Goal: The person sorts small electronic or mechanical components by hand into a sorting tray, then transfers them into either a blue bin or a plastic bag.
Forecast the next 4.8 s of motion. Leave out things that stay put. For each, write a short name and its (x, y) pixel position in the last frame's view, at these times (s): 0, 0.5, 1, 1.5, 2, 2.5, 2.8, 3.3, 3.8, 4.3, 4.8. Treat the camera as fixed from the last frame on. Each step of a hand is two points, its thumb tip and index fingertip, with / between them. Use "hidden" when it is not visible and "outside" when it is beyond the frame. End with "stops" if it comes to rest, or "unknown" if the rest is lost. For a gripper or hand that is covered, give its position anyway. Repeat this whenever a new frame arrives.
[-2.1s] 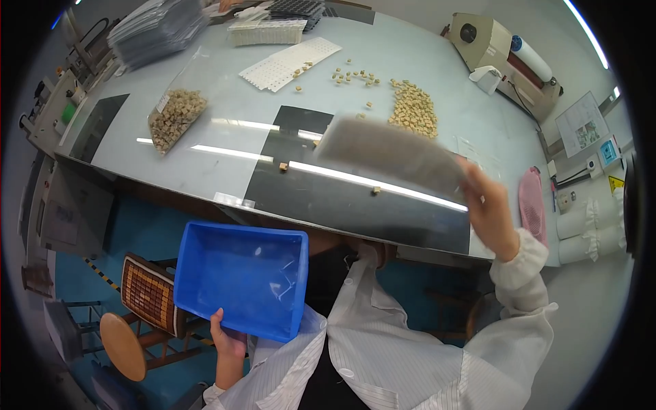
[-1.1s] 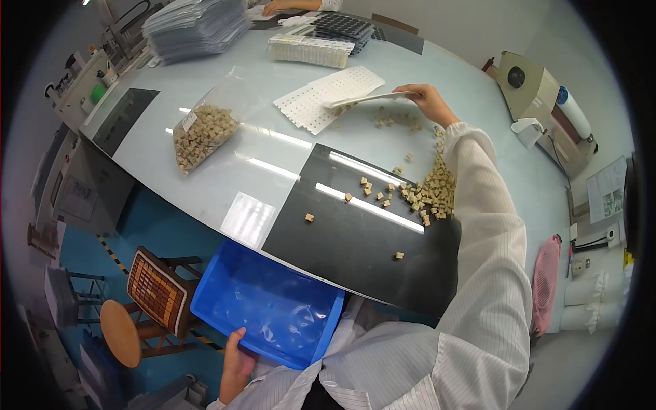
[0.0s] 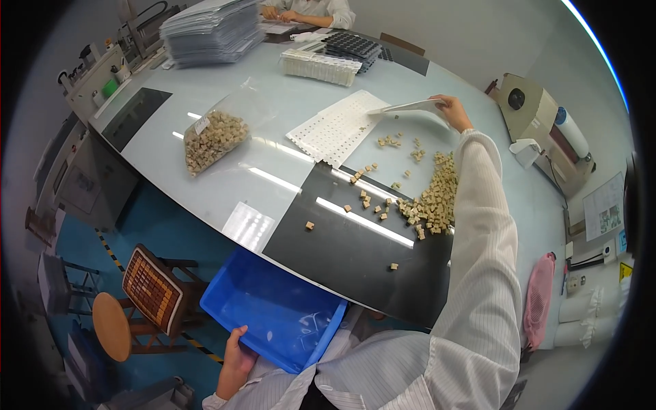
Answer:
blue plastic bin: (274, 310) (274, 308) (275, 306) (280, 311) (303, 322) (313, 325) (325, 329) (324, 329) (330, 328) stops
plastic-wrapped pack of white sheets: (408, 107) (410, 130) (391, 133) (380, 118) (361, 162) (370, 195) (319, 188) (409, 164) (467, 157) (464, 182) (454, 226)
white perforated sorting tray: (337, 127) (334, 136) (323, 136) (318, 113) stops
pile of small beige components: (433, 198) (433, 198) (433, 198) (433, 198) (433, 198) (433, 198) (433, 198) (433, 198) (433, 198) (429, 211) (406, 233)
left hand: (245, 328)/(249, 317) (244, 326)/(250, 314) (245, 324)/(252, 314) (248, 329)/(255, 318) (276, 338)/(272, 322) (287, 347)/(294, 336) (305, 354)/(308, 342) (303, 355)/(306, 344) (314, 362)/(312, 346) (315, 361)/(311, 346) (319, 363)/(317, 347)
right hand: (435, 106)/(428, 100) (440, 131)/(430, 125) (427, 131)/(418, 125) (409, 122)/(398, 116) (400, 155)/(383, 150) (407, 167)/(389, 165) (361, 157)/(344, 157) (446, 151)/(433, 145) (485, 164)/(477, 150) (477, 185)/(468, 169) (463, 223)/(450, 207)

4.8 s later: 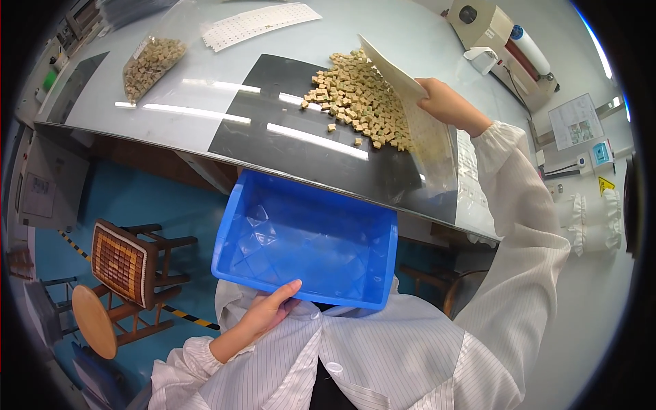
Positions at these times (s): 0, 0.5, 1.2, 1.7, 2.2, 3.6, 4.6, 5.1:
plastic-wrapped pack of white sheets: (415, 108) (397, 161) (445, 118) (410, 71) (332, 45) (274, 147) (382, 120) (368, 180)
pile of small beige components: (362, 100) (342, 121) (330, 119) (330, 119) (328, 121) (341, 149) (335, 148) (309, 146)
left hand: (296, 284)/(291, 270) (296, 281)/(292, 266) (289, 279)/(283, 263) (286, 281)/(282, 270) (284, 287)/(273, 278) (287, 283)/(277, 271) (283, 283)/(277, 270) (285, 278)/(282, 268)
right hand: (424, 102)/(407, 90) (412, 159)/(394, 146) (453, 113)/(446, 103) (414, 65)/(415, 63) (351, 42)/(346, 33) (282, 108)/(272, 109) (394, 114)/(393, 109) (384, 173)/(380, 164)

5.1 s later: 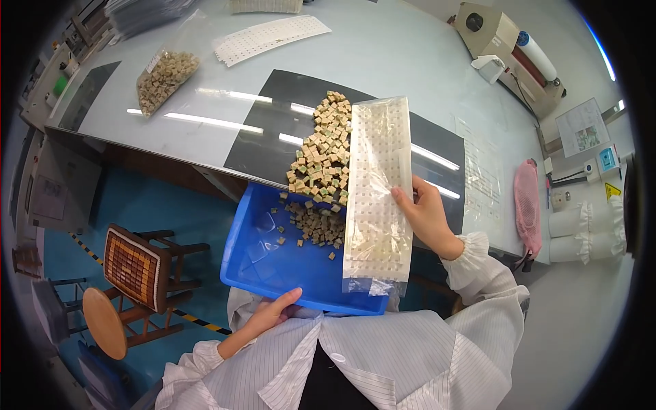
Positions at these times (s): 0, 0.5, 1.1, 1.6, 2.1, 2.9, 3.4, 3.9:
blue plastic bin: (308, 251) (311, 249) (310, 252) (310, 250) (311, 251) (310, 252) (297, 258) (226, 272)
plastic-wrapped pack of white sheets: (379, 195) (422, 103) (324, 87) (318, 132) (300, 175) (344, 191) (402, 137) (424, 128)
pile of small beige components: (323, 161) (325, 160) (324, 162) (325, 187) (343, 208) (310, 228) (304, 239) (224, 238)
left hand: (298, 289)/(295, 279) (298, 291)/(293, 281) (301, 295)/(292, 285) (300, 290)/(296, 281) (300, 291)/(297, 280) (299, 291)/(293, 277) (284, 304)/(279, 286) (202, 333)/(202, 303)
right hand: (395, 189)/(392, 179) (429, 95)/(428, 91) (340, 76)/(331, 66) (333, 111)/(322, 106) (315, 135)/(304, 133) (368, 187)/(374, 178) (417, 126)/(414, 123) (442, 112)/(439, 104)

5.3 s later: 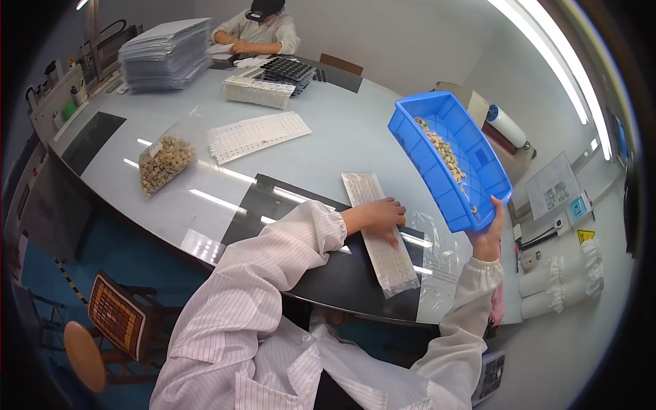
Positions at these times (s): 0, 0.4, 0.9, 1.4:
blue plastic bin: (451, 159) (438, 157) stops
plastic-wrapped pack of white sheets: (380, 233) (326, 268) (302, 281) (302, 281)
pile of small beige components: (443, 152) (429, 156) (421, 154) (429, 152)
left hand: (397, 241)/(403, 222) (358, 254)/(344, 241) (198, 105)/(191, 98) (148, 97)/(140, 91)
right hand: (493, 195)/(478, 185) (485, 186)/(469, 176) (476, 182)/(462, 174) (479, 177)/(471, 175)

